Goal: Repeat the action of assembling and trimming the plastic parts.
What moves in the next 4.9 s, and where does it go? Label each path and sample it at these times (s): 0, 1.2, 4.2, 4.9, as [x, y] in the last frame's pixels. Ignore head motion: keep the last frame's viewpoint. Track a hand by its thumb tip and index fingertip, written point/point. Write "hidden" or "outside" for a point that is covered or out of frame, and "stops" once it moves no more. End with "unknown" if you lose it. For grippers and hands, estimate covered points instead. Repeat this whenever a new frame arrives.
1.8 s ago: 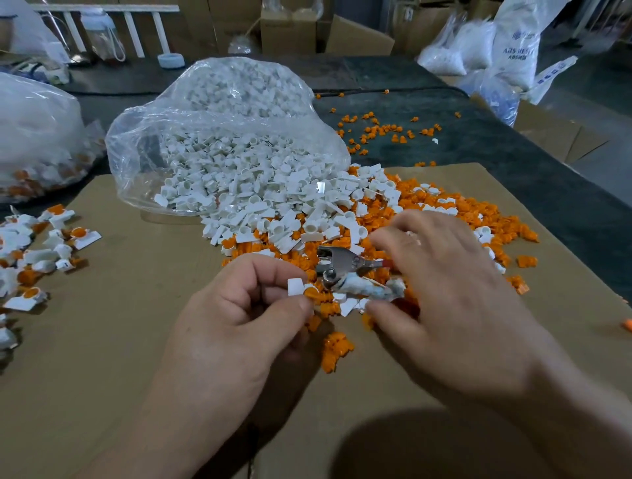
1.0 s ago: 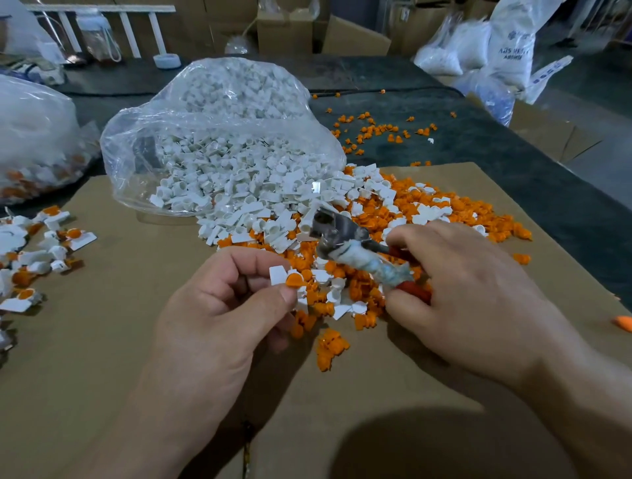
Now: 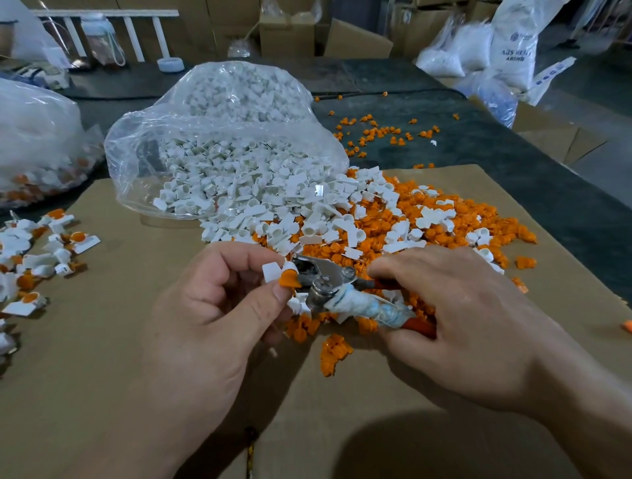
red-handled cutting pliers: [339, 286] [337, 296] [344, 273] [344, 273]
white and orange plastic assembly: [280, 275] [276, 277] hidden [65, 269]
white plastic housing: hidden hidden [281, 273] [282, 293]
left hand: [284, 293]/[282, 265] [280, 283]/[289, 272] [191, 234]/[195, 237] [282, 293]/[288, 278]
right hand: [374, 326]/[359, 286] [368, 324]/[382, 328] [322, 331]/[310, 298] [324, 322]/[326, 318]

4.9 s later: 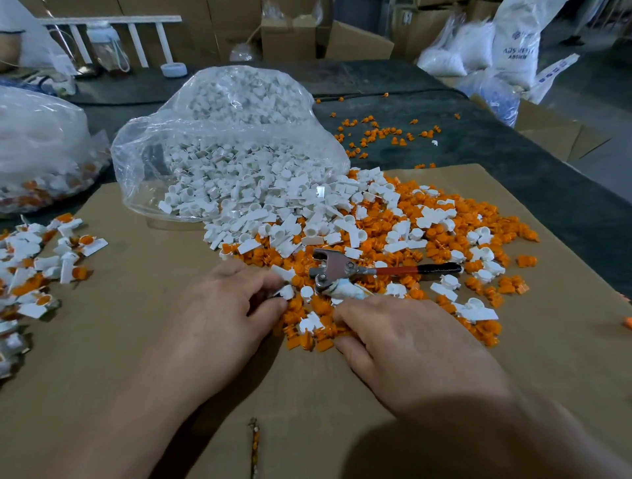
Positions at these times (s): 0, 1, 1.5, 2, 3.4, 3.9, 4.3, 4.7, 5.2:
white plastic housing: [284, 292] [302, 290] [286, 279] [311, 292] [308, 293] [320, 302] [321, 303] [301, 296] [285, 280]
orange plastic cap: hidden hidden [383, 262] [361, 284] [334, 296] [331, 308] [330, 311] [319, 303] [296, 285]
left hand: [284, 293]/[290, 278] [288, 288]/[298, 278] [282, 290]/[284, 283] [311, 308]/[304, 305] [318, 311]/[311, 279] [336, 332]/[329, 297] [336, 331]/[327, 302] [320, 320]/[313, 296] [295, 305]/[290, 284]
right hand: [326, 320]/[328, 317] [344, 301]/[345, 290] [385, 264]/[360, 257] [367, 277]/[342, 272] [341, 304]/[331, 298] [321, 311]/[318, 317] [333, 310]/[318, 313] [376, 300]/[362, 249] [377, 300]/[376, 272]

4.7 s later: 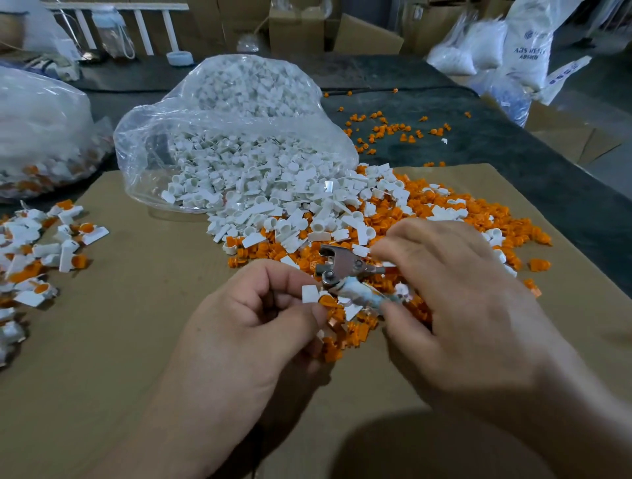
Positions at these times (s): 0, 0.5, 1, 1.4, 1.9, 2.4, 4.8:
red-handled cutting pliers: [354, 271] [355, 272] [341, 280] [342, 277] [343, 284] [351, 296] [345, 275]
white plastic housing: [312, 294] [292, 276] [275, 261] [274, 259] [284, 269] [290, 274] [335, 315]
orange plastic cap: [327, 301] [306, 282] [291, 265] [291, 263] [298, 276] [305, 284] [349, 311]
left hand: [329, 320]/[321, 294] [303, 303]/[296, 281] [296, 297]/[284, 270] [287, 269]/[281, 269] [294, 278]/[286, 272] [287, 276]/[285, 260] unknown
right hand: [386, 300]/[373, 246] [386, 300]/[384, 271] [378, 319]/[369, 279] [377, 320]/[361, 274] [383, 324]/[360, 277] [384, 325]/[387, 321] [342, 311]/[341, 319]

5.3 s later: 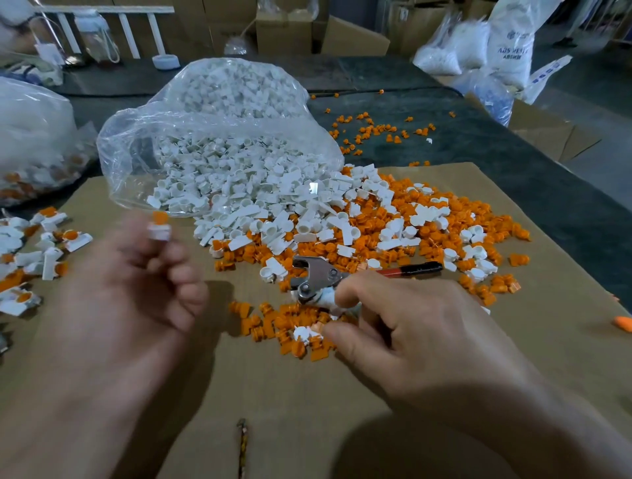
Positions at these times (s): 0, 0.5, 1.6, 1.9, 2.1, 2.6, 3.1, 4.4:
white plastic housing: [275, 268] [275, 268] [281, 298] [283, 291] [285, 289] [280, 278] [280, 277] [304, 295]
orange plastic cap: hidden hidden hidden [350, 296] [347, 296] [340, 290] [344, 283] [321, 300]
right hand: [324, 332]/[329, 318] [277, 376]/[285, 288] [304, 315]/[309, 306] [330, 301]/[321, 275] [331, 306]/[322, 277] [333, 300]/[321, 263] [350, 274]/[326, 277] [321, 308]/[317, 308]

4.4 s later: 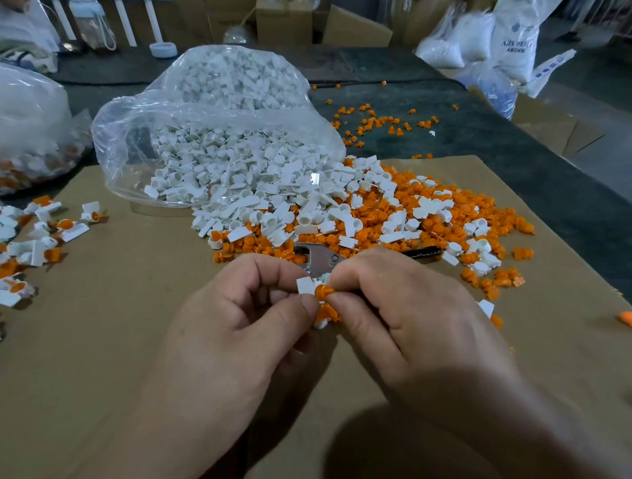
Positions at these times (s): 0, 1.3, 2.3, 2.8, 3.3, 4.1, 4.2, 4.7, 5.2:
red-handled cutting pliers: [322, 260] [331, 267] [321, 266] [320, 266] [326, 275] [327, 279] [327, 279] [332, 286] [332, 273]
white plastic housing: [307, 286] [279, 269] [241, 244] [243, 246] [253, 253] [265, 259] [265, 258] [266, 261] [256, 266]
orange plastic cap: [324, 292] [294, 274] [259, 246] [260, 249] [270, 260] [280, 267] [279, 266] [281, 270] [269, 270]
left hand: [310, 304]/[307, 280] [293, 300]/[295, 280] [278, 282]/[264, 261] [265, 274]/[260, 259] [269, 282]/[270, 268] [273, 286]/[274, 274] [273, 286]/[273, 272] [281, 283]/[278, 269] [261, 294]/[251, 301]
right hand: [324, 300]/[320, 300] [364, 303]/[363, 238] [359, 312]/[346, 269] [361, 314]/[343, 270] [363, 315]/[345, 279] [365, 317]/[340, 278] [366, 317]/[340, 277] [363, 312]/[381, 321] [345, 310]/[365, 272]

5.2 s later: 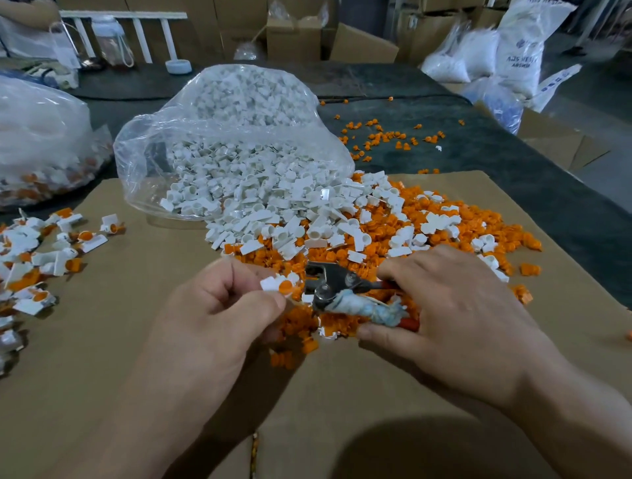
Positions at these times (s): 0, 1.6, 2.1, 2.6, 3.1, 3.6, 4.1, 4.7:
white plastic housing: [274, 283] [329, 323] [231, 286] [160, 260] [107, 240] stops
orange plastic cap: [285, 287] [343, 320] [237, 286] [159, 262] [100, 244] stops
white plastic housing: hidden hidden hidden hidden hidden [280, 304] [289, 319] [304, 304]
right hand: [356, 325]/[374, 287] [339, 319]/[337, 330] [330, 338]/[328, 316] [305, 371]/[309, 305] [257, 393]/[253, 305] [298, 353]/[311, 345] [309, 324]/[330, 329] [327, 312]/[316, 294]

